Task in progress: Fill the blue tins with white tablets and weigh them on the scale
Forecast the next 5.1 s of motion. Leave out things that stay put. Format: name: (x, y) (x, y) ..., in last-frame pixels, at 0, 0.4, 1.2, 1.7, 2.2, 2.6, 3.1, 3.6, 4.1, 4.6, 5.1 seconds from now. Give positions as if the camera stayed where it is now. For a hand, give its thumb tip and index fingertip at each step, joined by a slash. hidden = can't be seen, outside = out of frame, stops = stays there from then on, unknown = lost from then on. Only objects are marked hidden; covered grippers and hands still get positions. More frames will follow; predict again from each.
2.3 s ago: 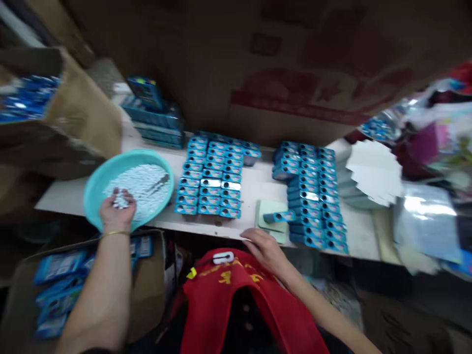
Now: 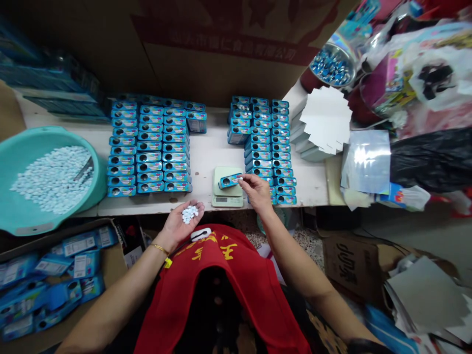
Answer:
handful of white tablets: (190, 213) (185, 214) (175, 216) (149, 226) (163, 221) (186, 209) (189, 225) (207, 201) (188, 211) (173, 219) (179, 214)
blue tin with a round opening: (231, 181) (231, 181) (229, 180) (196, 124) stops
blue tin with a round opening: (238, 131) (238, 131) (238, 131) (238, 131) (233, 149) (230, 177) stops
left hand: (190, 204)/(193, 202) (186, 204)/(189, 201) (174, 204)/(179, 202) (148, 216)/(152, 210) (163, 209)/(166, 204) (188, 201)/(193, 195) (194, 213)/(197, 212) (207, 192)/(214, 189) (188, 201)/(195, 196) (174, 209)/(180, 201) (181, 206)/(188, 197)
right hand: (239, 181)/(237, 178) (241, 182)/(238, 177) (234, 181)/(229, 171) (209, 130)/(205, 123) (237, 147)/(232, 148) (214, 194)/(208, 189) (198, 221)/(193, 218) (220, 195)/(215, 192) (239, 175)/(234, 174) (245, 180)/(245, 168) (239, 183)/(238, 169)

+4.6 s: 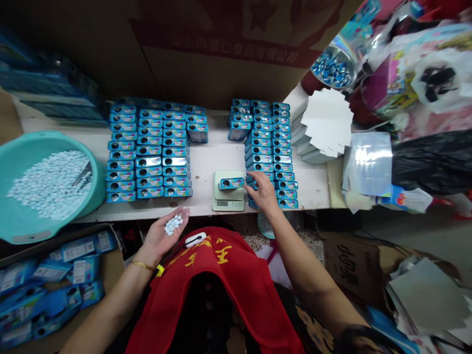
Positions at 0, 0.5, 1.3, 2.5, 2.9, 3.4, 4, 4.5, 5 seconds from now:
handful of white tablets: (173, 225) (180, 220) (192, 219) (171, 230) (180, 228) (205, 216) (162, 228) (158, 240) (173, 222)
blue tin with a round opening: (232, 183) (231, 183) (231, 184) (231, 184) (231, 184) (231, 184) (206, 149) (196, 136) (196, 136)
blue tin with a round opening: (240, 125) (240, 125) (240, 125) (240, 125) (240, 125) (240, 125) (240, 125) (233, 131) (220, 181)
left hand: (174, 216)/(180, 206) (182, 212)/(188, 203) (195, 205)/(198, 204) (174, 220)/(179, 212) (187, 220)/(191, 209) (216, 209)/(221, 198) (170, 218)/(173, 206) (162, 229)/(164, 217) (176, 212)/(181, 207)
right hand: (246, 185)/(246, 173) (240, 188)/(239, 174) (201, 216)/(193, 211) (267, 179)/(264, 176) (242, 189)/(236, 187) (219, 202)/(215, 199) (210, 154)/(207, 144) (238, 131)/(236, 130) (228, 184)/(223, 183)

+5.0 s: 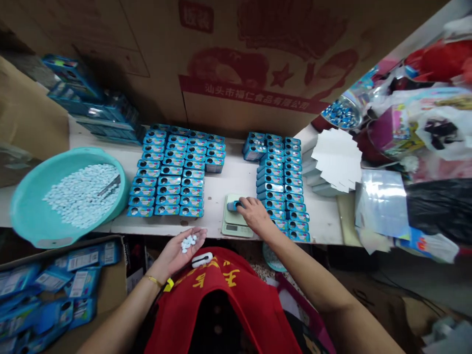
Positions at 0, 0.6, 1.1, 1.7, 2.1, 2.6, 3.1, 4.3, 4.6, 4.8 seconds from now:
handful of white tablets: (189, 243) (197, 256) (202, 260) (204, 251) (204, 243) (214, 224) (218, 223) (181, 245) (187, 243) (196, 239)
blue tin with a round opening: (236, 206) (245, 207) (245, 207) (246, 207) (243, 206) (234, 216) (238, 219) (214, 169) stops
blue tin with a round opening: (256, 148) (256, 148) (256, 148) (256, 148) (256, 148) (256, 148) (256, 148) (251, 151) (245, 175) (235, 206)
left hand: (192, 232)/(198, 228) (204, 240)/(208, 241) (210, 245)/(212, 245) (208, 242)/(213, 235) (208, 231)/(212, 230) (216, 212)/(221, 213) (220, 209)/(225, 213) (187, 234)/(188, 229) (193, 233)/(194, 229) (202, 230)/(203, 226)
right hand: (244, 210)/(239, 208) (205, 257)/(202, 254) (208, 262)/(204, 260) (258, 212)/(256, 200) (248, 211)/(246, 200) (242, 224)/(238, 210) (245, 226)/(241, 212) (255, 151)/(253, 153) (252, 178)/(249, 180) (241, 210)/(239, 213)

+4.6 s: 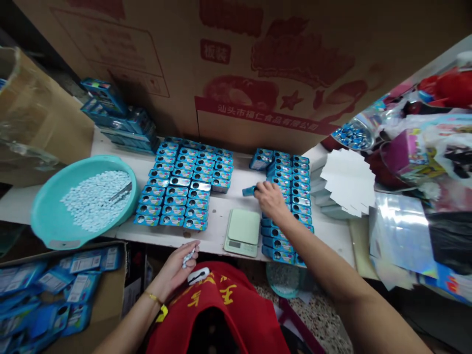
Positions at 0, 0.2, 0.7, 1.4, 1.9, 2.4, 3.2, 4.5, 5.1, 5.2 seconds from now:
handful of white tablets: (189, 258) (198, 254) (195, 258) (194, 264) (197, 262) (217, 254) (183, 262) (199, 276) stops
blue tin with a round opening: (251, 191) (240, 222) (248, 226) (248, 226) (247, 226) (254, 230) (247, 225) (253, 229) stops
left hand: (196, 248)/(197, 243) (205, 245)/(206, 241) (200, 249)/(204, 244) (198, 256)/(203, 249) (202, 252)/(206, 246) (218, 241)/(224, 243) (189, 255)/(192, 244) (211, 273)/(216, 256) (205, 272)/(210, 259) (205, 272)/(209, 258)
right hand: (259, 195)/(255, 197) (246, 228)/(243, 230) (279, 233)/(275, 227) (266, 233)/(262, 223) (257, 228)/(252, 223) (243, 240)/(238, 232) (254, 230)/(250, 216) (208, 274)/(205, 269) (263, 235)/(258, 234) (258, 230)/(252, 229)

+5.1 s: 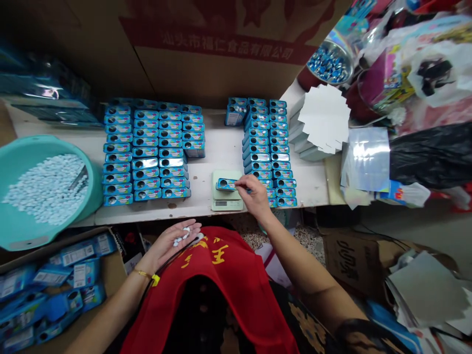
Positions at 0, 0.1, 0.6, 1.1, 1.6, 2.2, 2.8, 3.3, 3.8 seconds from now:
handful of white tablets: (181, 236) (181, 236) (178, 235) (176, 230) (159, 234) (157, 242) (169, 234) (176, 233) (169, 239)
blue tin with a round opening: (228, 184) (228, 184) (228, 184) (228, 183) (192, 154) stops
blue tin with a round opening: hidden hidden hidden hidden (253, 106) (246, 109) (230, 145) (229, 186) (229, 187)
left hand: (189, 233)/(193, 221) (189, 233)/(192, 221) (186, 229)/(189, 218) (183, 223)/(187, 216) (166, 225)/(168, 215) (164, 232)/(162, 224) (174, 226)/(175, 218) (181, 225)/(185, 217) (174, 231)/(179, 222)
right hand: (238, 186)/(233, 186) (233, 183)/(228, 184) (258, 174)/(254, 169) (234, 191)/(234, 175) (200, 155)/(197, 146) (240, 117)/(243, 110) (237, 151)/(234, 141) (240, 193)/(237, 178) (247, 191)/(241, 187)

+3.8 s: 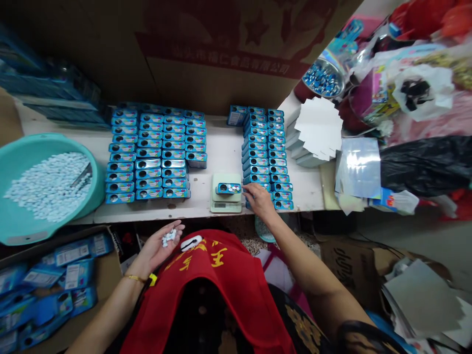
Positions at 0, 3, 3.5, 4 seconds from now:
handful of white tablets: (169, 237) hidden hidden (134, 250)

